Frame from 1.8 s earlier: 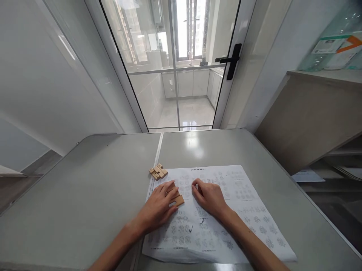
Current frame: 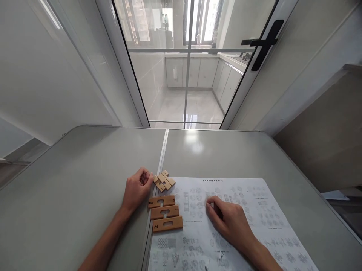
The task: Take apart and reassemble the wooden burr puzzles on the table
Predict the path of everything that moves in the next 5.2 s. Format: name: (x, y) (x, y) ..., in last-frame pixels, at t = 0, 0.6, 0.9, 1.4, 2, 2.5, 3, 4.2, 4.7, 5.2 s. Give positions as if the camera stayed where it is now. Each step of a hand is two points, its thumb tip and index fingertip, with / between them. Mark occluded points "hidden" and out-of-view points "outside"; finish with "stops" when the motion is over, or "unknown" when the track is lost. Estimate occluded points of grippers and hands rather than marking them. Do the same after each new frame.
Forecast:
light notched wooden puzzle block: (159, 184) (162, 185) (163, 185) (184, 193) (203, 216) (200, 205) (200, 203) (200, 207) stops
light notched wooden puzzle block: (169, 178) (170, 179) (169, 178) (194, 188) (216, 211) (209, 212) (221, 207) (210, 209) (212, 210) (210, 218)
light notched wooden puzzle block: (164, 181) (166, 182) (166, 182) (189, 191) (209, 212) (208, 213) (207, 213) hidden hidden hidden
left hand: (152, 174)/(148, 181) (175, 185)/(165, 168) (174, 182)/(165, 168) (197, 198)/(189, 175) (218, 239)/(216, 191) (201, 219)/(202, 196) (199, 216)/(201, 192) (196, 215)/(205, 196) (198, 217)/(204, 198) (205, 222)/(212, 208)
right hand: (209, 206)/(208, 211) (209, 205)/(208, 210) (210, 205)/(209, 210) (215, 197)/(215, 204) (221, 192)/(219, 199) (213, 220)/(211, 196) (218, 219)/(221, 201) (204, 222)/(206, 197) (204, 222)/(205, 200) (202, 230)/(205, 217)

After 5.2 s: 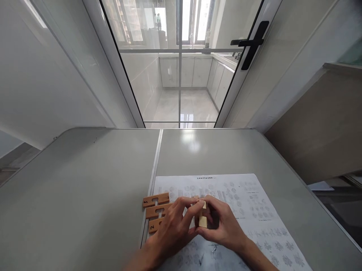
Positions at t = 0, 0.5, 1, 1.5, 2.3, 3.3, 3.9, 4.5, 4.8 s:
light notched wooden puzzle block: (195, 205) (195, 203) (197, 204) (199, 210) (201, 216) (196, 215) (196, 219) (197, 221) (202, 219)
light notched wooden puzzle block: (203, 215) (203, 215) (205, 220) (199, 207) (200, 209) (198, 207) (197, 213) (198, 215) (199, 207)
left hand: (198, 219)/(204, 205) (196, 217)/(205, 203) (198, 220)/(209, 210) (211, 231)/(201, 196) (211, 235)/(204, 202) (196, 203)/(198, 213) (195, 209)/(199, 210) (197, 210)/(201, 217) (214, 244)/(204, 203)
right hand: (195, 227)/(198, 214) (196, 225)/(200, 214) (193, 231)/(208, 219) (207, 208)/(202, 205) (206, 204)/(210, 214) (203, 212)/(203, 214) (202, 213)/(202, 223) (203, 215)/(210, 227) (205, 203)/(204, 217)

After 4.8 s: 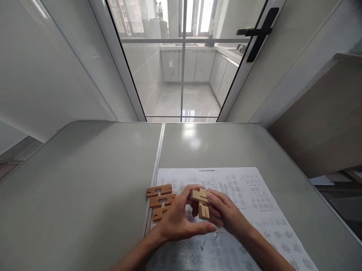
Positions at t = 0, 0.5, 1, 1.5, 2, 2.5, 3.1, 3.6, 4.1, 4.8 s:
light notched wooden puzzle block: (204, 207) (204, 208) (203, 205) (194, 193) (187, 185) (190, 186) (193, 186) (199, 191) (201, 195) (198, 196)
light notched wooden puzzle block: (200, 196) (200, 197) (200, 197) (194, 188) (187, 182) (189, 181) (192, 182) (195, 187) (197, 190) (194, 189)
light notched wooden puzzle block: hidden hidden hidden (201, 202) (200, 198) (212, 188) (212, 188) (208, 195) (207, 199) (206, 199)
left hand: (215, 229)/(206, 193) (214, 228)/(205, 196) (214, 224)/(205, 196) (202, 208)/(198, 186) (192, 194)/(190, 176) (198, 196)/(192, 177) (200, 192)/(196, 179) (206, 201)/(201, 182) (208, 208)/(204, 187) (211, 212)/(202, 185)
right hand: (206, 193)/(205, 206) (207, 194)/(208, 208) (207, 191)/(208, 210) (211, 185)/(212, 189) (197, 209)/(194, 186) (204, 195)/(210, 175) (207, 194)/(212, 175) (205, 200)/(206, 185) (205, 205)/(206, 191) (208, 204)/(203, 191)

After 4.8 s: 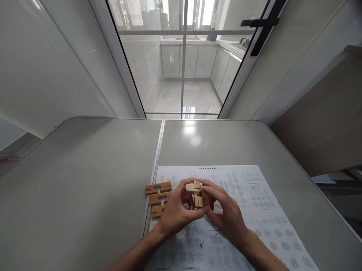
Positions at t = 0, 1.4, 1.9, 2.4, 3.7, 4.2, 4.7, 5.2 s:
light notched wooden puzzle block: (197, 194) (198, 196) (201, 201) (200, 199) (240, 165) (261, 174) stops
light notched wooden puzzle block: (194, 187) (196, 190) (200, 194) (199, 193) (240, 163) (261, 173) (262, 176) (262, 176)
light notched wooden puzzle block: (206, 198) (205, 195) (205, 201) (201, 197) (242, 170) (261, 179) (261, 181) (261, 181)
brown slotted wooden slat marked 1: (158, 187) (158, 187) (158, 187) (158, 187) (158, 187) (160, 192) (153, 189) (147, 191)
brown slotted wooden slat marked 2: (159, 211) (159, 211) (159, 211) (159, 211) (159, 211) (159, 211) (159, 211) (156, 227)
left hand: (211, 211)/(201, 183) (207, 209)/(198, 184) (210, 217)/(203, 188) (213, 222)/(203, 187) (171, 190)/(172, 180) (157, 190)/(155, 188) (150, 186)/(150, 189) (142, 187)/(148, 193)
right hand: (208, 202)/(203, 189) (209, 193)/(199, 188) (206, 201)/(198, 189) (206, 198)/(202, 194) (243, 168)/(241, 174) (259, 178)/(266, 180) (245, 188)/(250, 196) (173, 219)/(170, 213)

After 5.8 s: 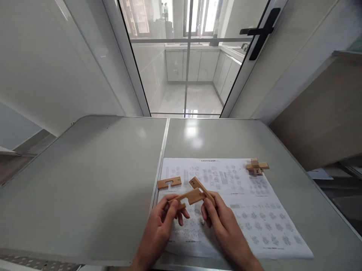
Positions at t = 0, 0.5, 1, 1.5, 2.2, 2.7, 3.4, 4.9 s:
brown slotted wooden slat marked 1: (187, 199) (204, 202) (199, 202) (194, 203) (192, 202) (193, 204) (196, 201) (186, 200)
brown slotted wooden slat marked 2: (203, 191) (218, 195) (214, 196) (209, 198) (204, 195) (202, 197) (196, 200) (187, 196)
left hand: (180, 201)/(184, 202) (197, 205)/(199, 210) (194, 205)/(195, 209) (191, 205)/(194, 211) (190, 204)/(192, 209) (191, 205)/(193, 210) (194, 204)/(197, 212) (188, 206)/(190, 216)
right hand: (206, 200)/(201, 206) (218, 203)/(209, 205) (216, 208)/(211, 188) (211, 213)/(207, 192) (209, 212)/(203, 189) (209, 214)/(202, 190) (204, 214)/(195, 194) (200, 209)/(190, 192)

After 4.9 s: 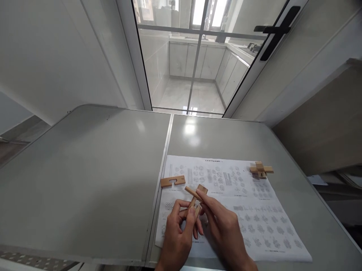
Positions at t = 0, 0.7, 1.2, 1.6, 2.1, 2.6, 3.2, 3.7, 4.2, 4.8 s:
brown slotted wooden slat marked 1: (196, 201) (180, 204) (168, 204) (170, 202) (192, 196) (187, 196) (183, 196) (183, 197) (194, 201) (222, 217)
brown slotted wooden slat with side notch: (173, 181) (173, 181) (172, 182) (181, 184) (233, 196) (210, 203) (195, 203) (189, 200) (195, 203) (215, 215)
brown slotted wooden slat marked 2: (197, 196) (181, 201) (168, 201) (170, 200) (192, 192) (188, 194) (181, 194) (183, 195) (194, 202) (224, 232)
left hand: (196, 206)/(196, 216) (179, 205)/(182, 209) (165, 206)/(169, 211) (168, 205)/(169, 209) (191, 195)/(194, 202) (187, 196)/(191, 203) (181, 198)/(189, 199) (180, 199)/(181, 218) (191, 204)/(191, 226) (210, 219)/(213, 240)
right hand: (206, 209)/(196, 192) (193, 212)/(185, 192) (180, 184)/(176, 179) (187, 185)/(189, 188) (229, 178)/(222, 189) (207, 204)/(191, 195) (190, 204)/(180, 197) (199, 199)/(191, 189) (205, 204)/(200, 215) (230, 229)/(223, 245)

